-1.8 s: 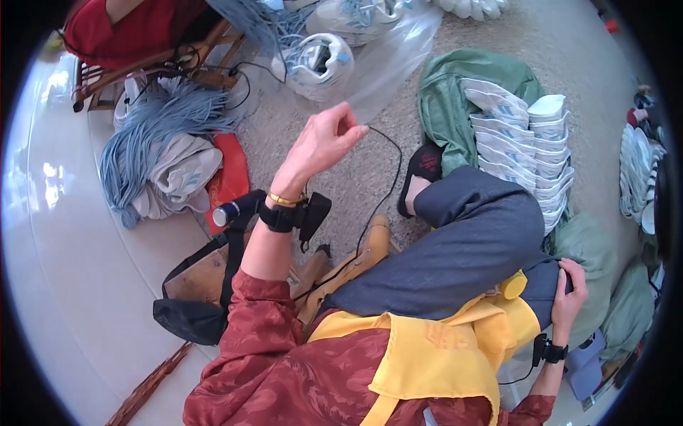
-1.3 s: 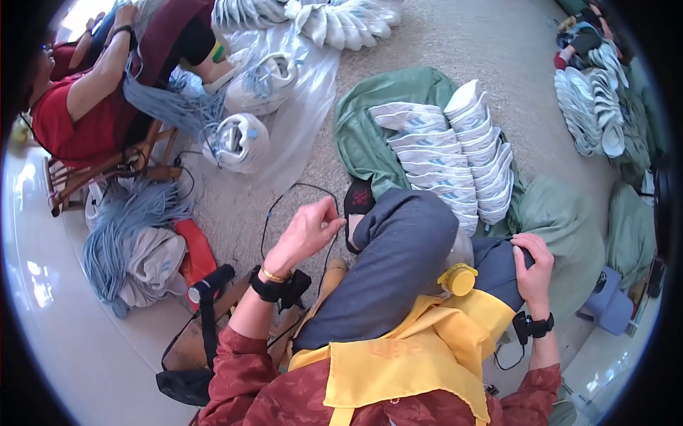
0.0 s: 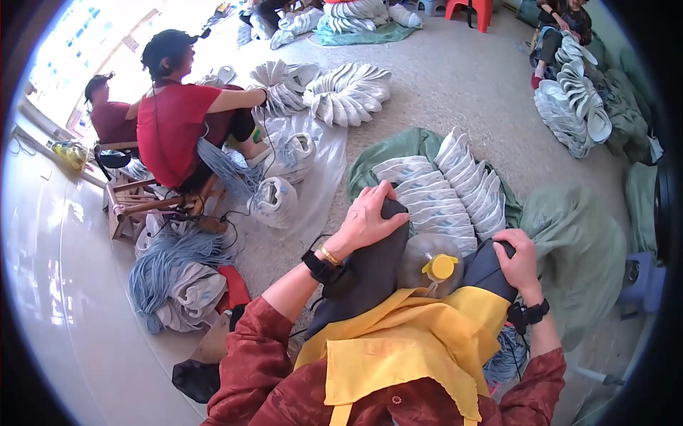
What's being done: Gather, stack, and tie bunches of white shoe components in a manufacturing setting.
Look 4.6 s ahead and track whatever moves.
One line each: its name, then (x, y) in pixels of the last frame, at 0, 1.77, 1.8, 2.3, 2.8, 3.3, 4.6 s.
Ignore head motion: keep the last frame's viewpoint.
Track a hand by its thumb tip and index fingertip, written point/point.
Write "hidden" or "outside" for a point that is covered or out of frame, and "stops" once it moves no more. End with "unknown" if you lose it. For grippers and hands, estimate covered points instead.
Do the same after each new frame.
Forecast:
stack of white shoe uppers with blue stripes: (429, 202) (429, 202) (429, 202) (429, 202) (429, 202) (429, 202) (452, 178)
left hand: (405, 217)/(393, 197) (416, 231)/(408, 206) (415, 231)/(407, 205) (407, 227)/(399, 205) (404, 217)/(397, 200) (401, 167)/(395, 151) (436, 166)/(431, 155)
right hand: (499, 245)/(500, 239) (499, 243)/(497, 238) (498, 243)/(497, 237) (494, 243)/(494, 235) (490, 248)/(491, 238) (505, 237)/(501, 231) (471, 229)/(480, 215)

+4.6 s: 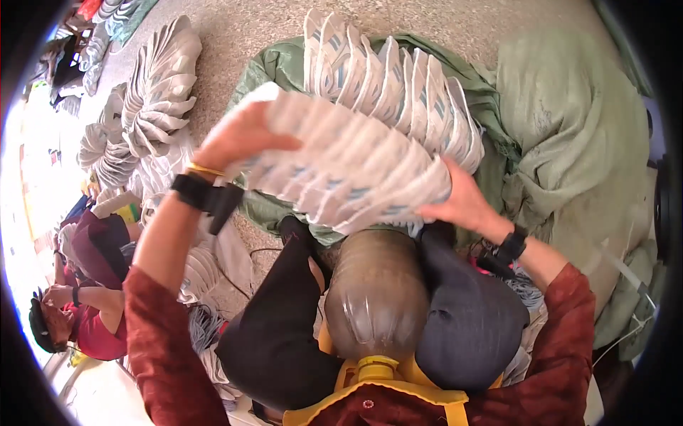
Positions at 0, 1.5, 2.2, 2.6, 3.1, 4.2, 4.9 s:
stack of white shoe uppers with blue stripes: (336, 162) (358, 181) (366, 185) stops
stack of white shoe uppers with blue stripes: (393, 91) (393, 91) (393, 91) (389, 92) (361, 83) (377, 98) (391, 103)
left hand: (300, 140)/(285, 113) (314, 165)/(305, 148) (307, 101)/(273, 91) (353, 86)/(337, 67) (309, 100)/(309, 89) (325, 97)/(296, 82) (291, 143)/(284, 145)
right hand: (421, 209)/(430, 157) (408, 214)/(423, 176) (467, 177)/(498, 152) (440, 163)/(463, 115) (418, 162)/(450, 106) (440, 161)/(459, 111) (533, 244)/(535, 216)

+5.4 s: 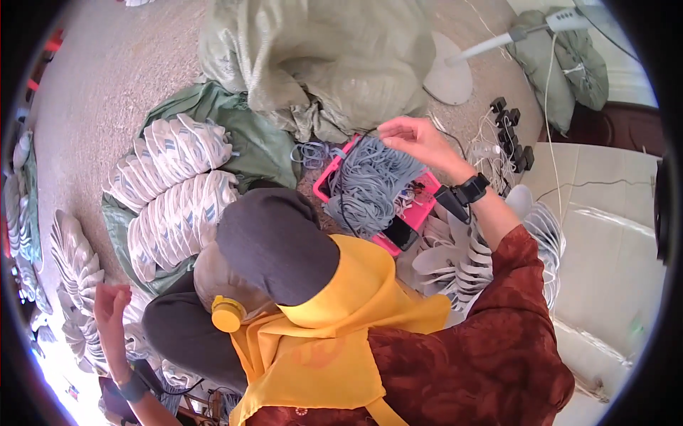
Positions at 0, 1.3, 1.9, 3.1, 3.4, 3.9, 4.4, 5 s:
bundle of light blue shoelaces: (371, 183) (370, 171) (376, 167) (365, 178) stops
short white lace scrap: hidden (415, 126) (415, 126) (439, 111) (421, 127) stops
left hand: (121, 291)/(121, 294) (130, 304)/(131, 301) (129, 302)/(131, 298) (130, 304)/(133, 301) (129, 305)/(132, 301) (128, 302)/(132, 299) (128, 303)/(132, 304) (129, 308)/(134, 309)
right hand: (387, 142)/(381, 132) (347, 219)/(344, 190) (356, 203)/(351, 184) (447, 115)/(448, 114) (440, 130)/(439, 124) (365, 208)/(369, 214) (379, 201)/(379, 205) (418, 204)/(417, 199)

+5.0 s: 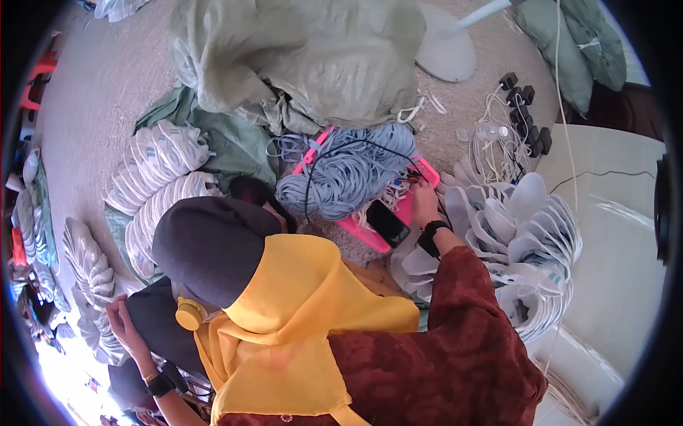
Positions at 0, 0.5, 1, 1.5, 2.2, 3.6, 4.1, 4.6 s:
long knotted white lace: (397, 196) (404, 192) (387, 215) (353, 236) (325, 262) hidden hidden (206, 260)
left hand: (120, 304)/(125, 305) (121, 303)/(125, 305) (120, 303)/(125, 304) (152, 305)/(149, 305) (262, 318)/(256, 314) unknown
right hand: (416, 193)/(415, 188) (421, 193)/(421, 193) (388, 232)/(390, 231) (305, 293)/(307, 288) (369, 221)/(377, 204) (383, 239)/(394, 210) (380, 228)/(390, 204) (371, 199)/(370, 193)

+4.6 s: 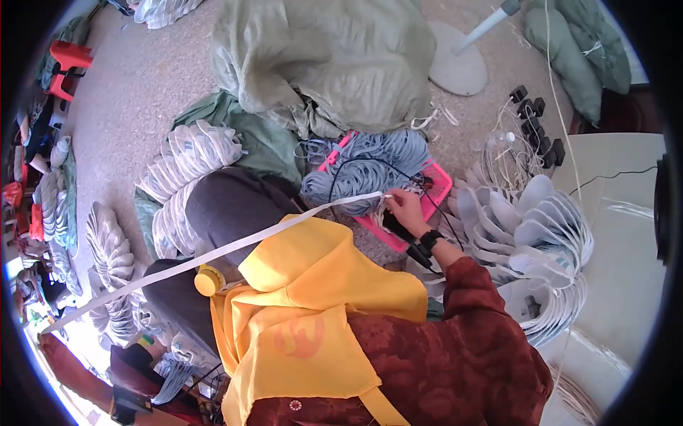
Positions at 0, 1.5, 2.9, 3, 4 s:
long knotted white lace: (229, 248) (284, 224) (376, 149) (376, 149) (386, 138)
right hand: (388, 201)/(387, 195) (422, 172)/(419, 161) (540, 88)/(531, 63) (549, 83)/(537, 54) (468, 60)/(433, 39)

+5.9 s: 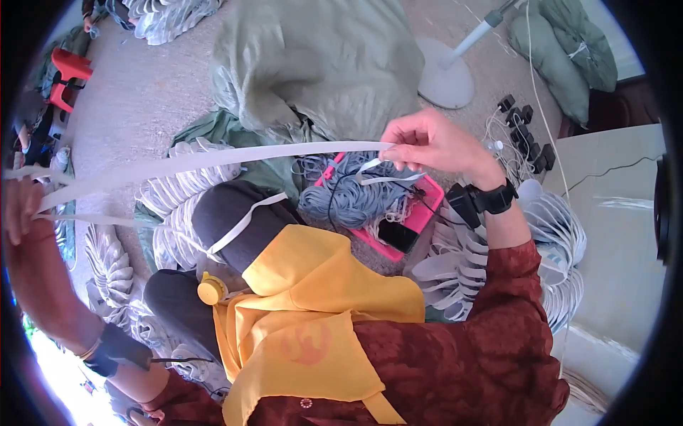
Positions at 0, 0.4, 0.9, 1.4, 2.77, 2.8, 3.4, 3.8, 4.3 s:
long knotted white lace: (219, 158) (199, 179) (214, 220) (176, 226) (196, 263) (196, 264) (195, 275) (194, 278) (206, 286)
right hand: (390, 158)/(387, 162) (383, 146)/(382, 151) (318, 164)/(309, 158) (223, 208)/(211, 219) (199, 249)/(194, 239) (199, 251)/(194, 242) (202, 261)/(189, 251) (208, 268)/(185, 261) (212, 277)/(201, 267)

